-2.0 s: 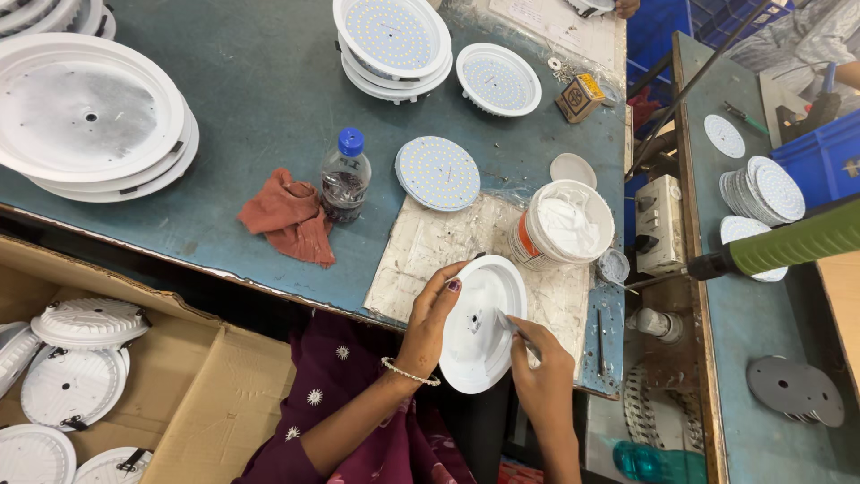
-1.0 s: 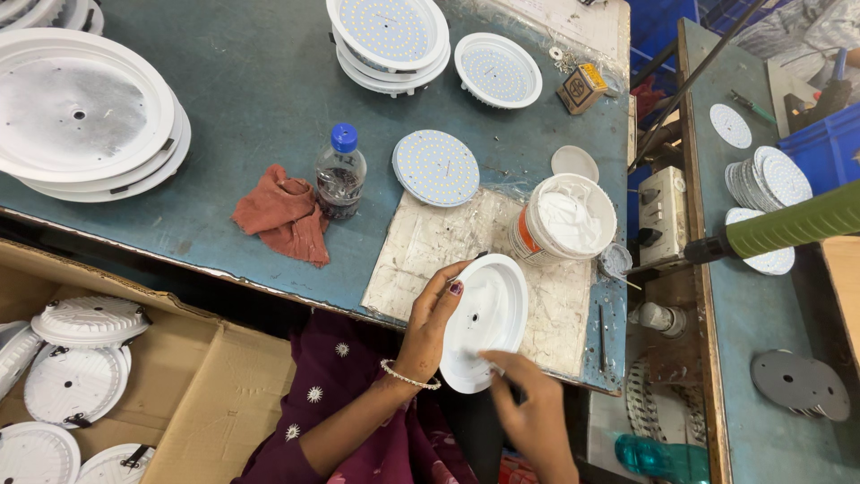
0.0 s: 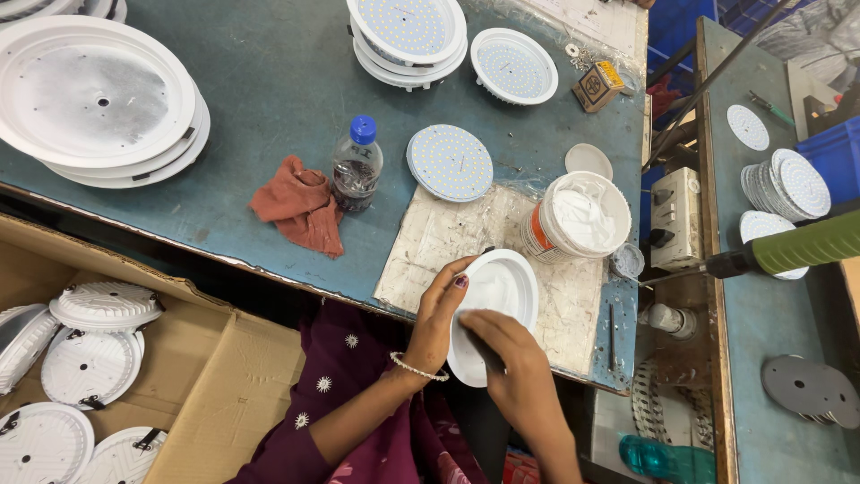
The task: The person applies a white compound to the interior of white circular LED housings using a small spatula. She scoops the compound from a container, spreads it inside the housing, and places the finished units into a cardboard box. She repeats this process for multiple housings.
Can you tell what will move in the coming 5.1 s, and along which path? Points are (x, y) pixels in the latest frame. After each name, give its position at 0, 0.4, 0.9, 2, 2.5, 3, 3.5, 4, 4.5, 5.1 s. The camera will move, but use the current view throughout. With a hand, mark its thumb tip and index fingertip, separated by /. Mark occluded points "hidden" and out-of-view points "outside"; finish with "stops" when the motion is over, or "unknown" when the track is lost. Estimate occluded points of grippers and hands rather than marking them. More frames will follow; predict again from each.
metal spatula: (484, 347) (539, 348) (521, 326) (629, 221) (605, 204) (622, 211) (636, 219) (539, 291) (496, 314) (533, 301)
round LED board: (450, 161) (450, 161) (450, 161) (450, 161) (456, 158) (487, 141) (489, 237) (490, 277) (489, 290) (493, 310)
left hand: (461, 279)/(480, 262) (460, 271)/(480, 257) (465, 271)/(484, 256) (469, 223)/(451, 213) (500, 185)/(456, 110) (531, 160)/(466, 103) (444, 185)/(507, 198) (441, 233)/(510, 239) (449, 256)/(509, 258) (477, 296)/(497, 267)
right hand: (483, 349)/(465, 319) (536, 343)/(519, 320) (520, 329)/(512, 310) (632, 229)/(642, 211) (602, 210)/(623, 184) (614, 216)/(647, 204) (631, 217)/(658, 203) (533, 287)/(542, 253) (496, 345)/(498, 301) (523, 306)/(527, 292)

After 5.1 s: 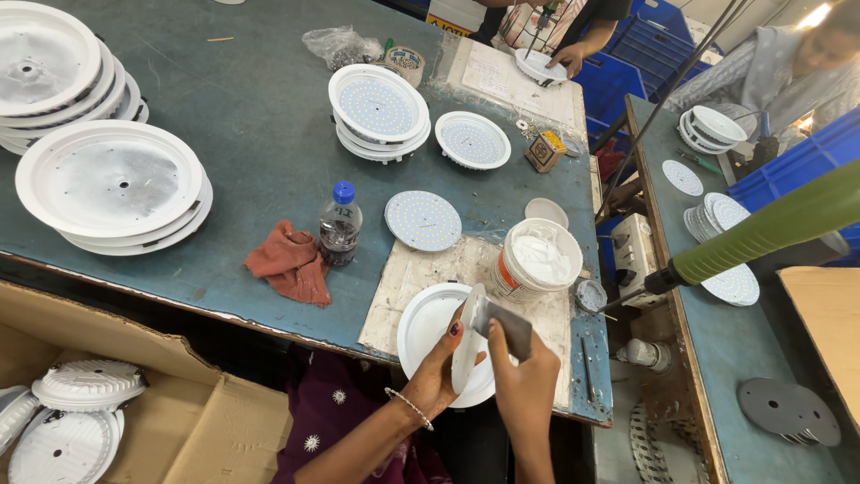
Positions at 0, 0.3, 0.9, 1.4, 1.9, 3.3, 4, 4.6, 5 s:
metal spatula: (501, 327) (517, 322) (497, 355) (491, 349) (492, 377) (510, 392) (503, 371) (496, 396) (504, 337)
left hand: (452, 326)/(472, 304) (449, 328)/(474, 308) (458, 326)/(479, 303) (450, 310)/(484, 322) (440, 293)/(491, 312) (434, 307)/(477, 308) (454, 334)/(462, 300) (427, 292)/(481, 298) (434, 297)/(484, 303)
right hand: (492, 331)/(496, 320) (506, 323)/(509, 313) (484, 360)/(490, 337) (487, 350)/(483, 326) (491, 373)/(479, 350) (503, 390)/(501, 366) (491, 375)/(496, 370) (496, 397)/(486, 374) (507, 347)/(498, 310)

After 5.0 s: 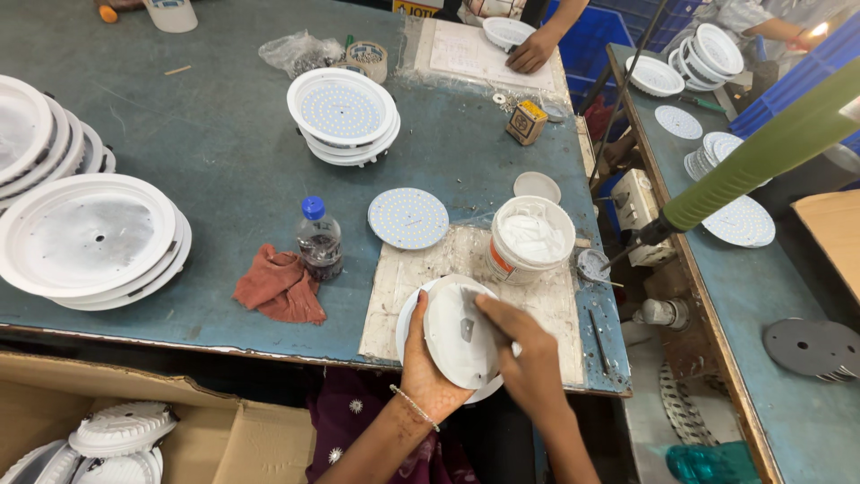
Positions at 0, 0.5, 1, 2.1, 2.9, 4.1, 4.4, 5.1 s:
metal spatula: (493, 323) (554, 318) (556, 314) (556, 314) hidden (559, 301) (554, 306) (554, 308)
white round LED housing: (454, 340) (454, 340) (455, 339) (437, 167) (435, 125) stops
round LED board: (464, 333) (444, 317) (456, 341) (437, 169) (435, 122) stops
left hand: (418, 293)/(470, 290) (459, 322)/(468, 279) (460, 349)/(456, 295) (417, 193)/(405, 194) (462, 287)/(480, 268) outside outside outside
right hand: (499, 332)/(483, 296) (559, 325)/(550, 320) (559, 321)/(552, 314) (563, 322)/(555, 314) (533, 295)/(530, 281) (569, 316)/(570, 305) (558, 314)/(554, 305) (559, 315)/(559, 304)

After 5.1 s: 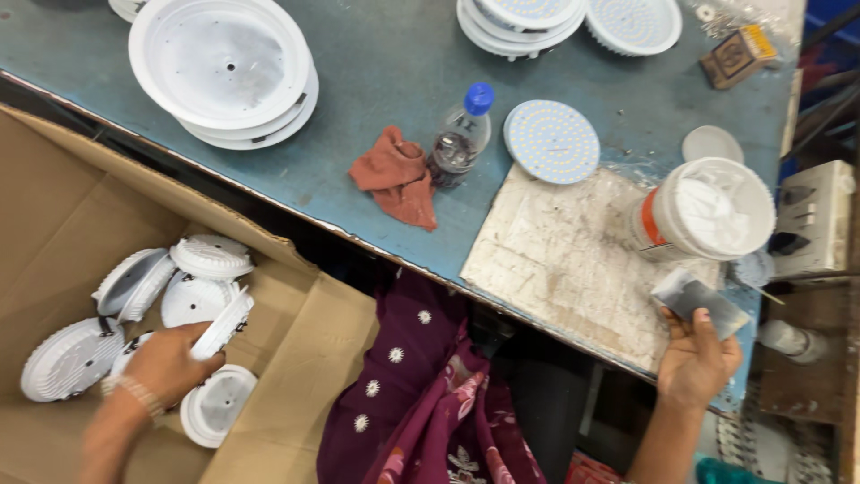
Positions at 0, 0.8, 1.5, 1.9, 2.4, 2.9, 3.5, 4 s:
metal spatula: (700, 304) (677, 312) (676, 306) (673, 307) (670, 306) (666, 302) stops
white round LED housing: (222, 324) (586, 275) (576, 286) (568, 292) (575, 290) stops
left hand: (223, 359)/(219, 332) (608, 357)/(607, 310) (550, 224)/(563, 224) (559, 264)/(544, 224) (572, 247)/(549, 189) (555, 340)/(514, 263) (536, 327)/(514, 261) (531, 324)/(517, 256)
right hand: (703, 314)/(708, 302) (685, 330)/(681, 312) (683, 323)/(681, 308) (681, 323)/(679, 308) (672, 319)/(671, 300) (670, 316)/(666, 298) stops

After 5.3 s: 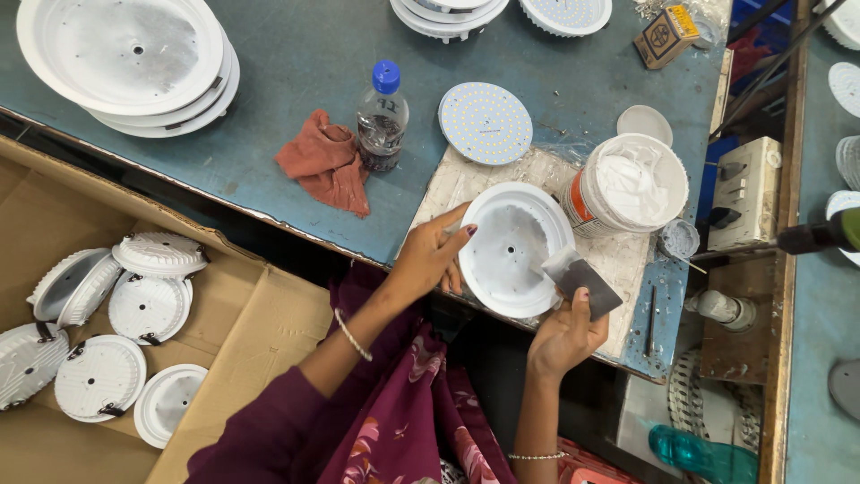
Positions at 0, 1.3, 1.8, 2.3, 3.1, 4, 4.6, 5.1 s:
metal spatula: (580, 282) (582, 282) (582, 282) (586, 285) (608, 289) (607, 281) (608, 297) (608, 296)
white round LED housing: (515, 250) (516, 252) (517, 249) (520, 252) (490, 253) (434, 241) (503, 222) (285, 168)
left hand: (474, 236)/(476, 201) (472, 232)/(474, 204) (471, 244)/(471, 208) (445, 220)/(467, 215) (429, 222)/(449, 194) (352, 220)/(378, 182) (441, 179)/(467, 156) (157, 113)/(210, 102)
right hand: (587, 292)/(587, 279) (588, 289)/(585, 279) (587, 289)/(585, 280) (590, 295)/(591, 283) (615, 305)/(615, 290) (615, 294)/(613, 284) (612, 311)/(616, 297) (612, 313)/(616, 298)

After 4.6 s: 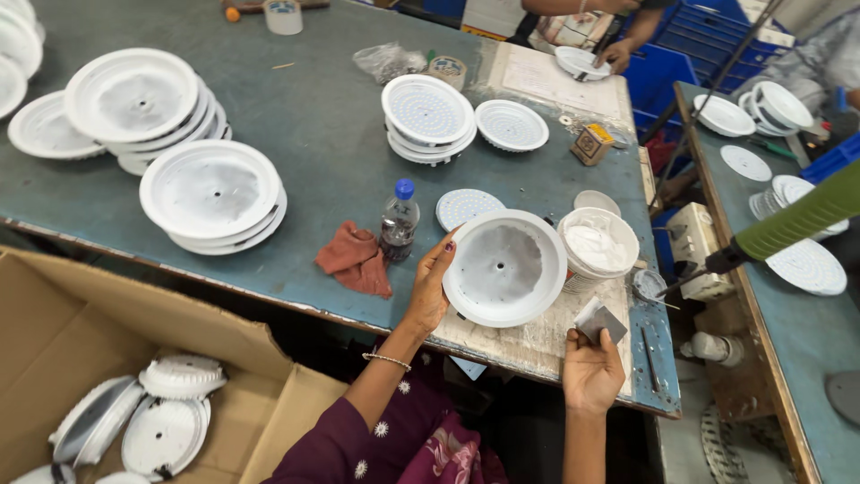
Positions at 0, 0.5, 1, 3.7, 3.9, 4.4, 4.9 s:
metal spatula: (601, 323) (601, 324) (603, 324) hidden (595, 321) (587, 318) (586, 312)
white round LED housing: (504, 268) (351, 244) (334, 169) (300, 162) stops
white round LED housing: outside outside outside (192, 483) (191, 459) (488, 317) (504, 306)
left hand: (452, 245)/(466, 229) (266, 219)/(294, 210) (318, 164)/(293, 150) outside/(178, 477) (167, 459)/(144, 460) (463, 304)/(444, 311) (471, 268)/(464, 287)

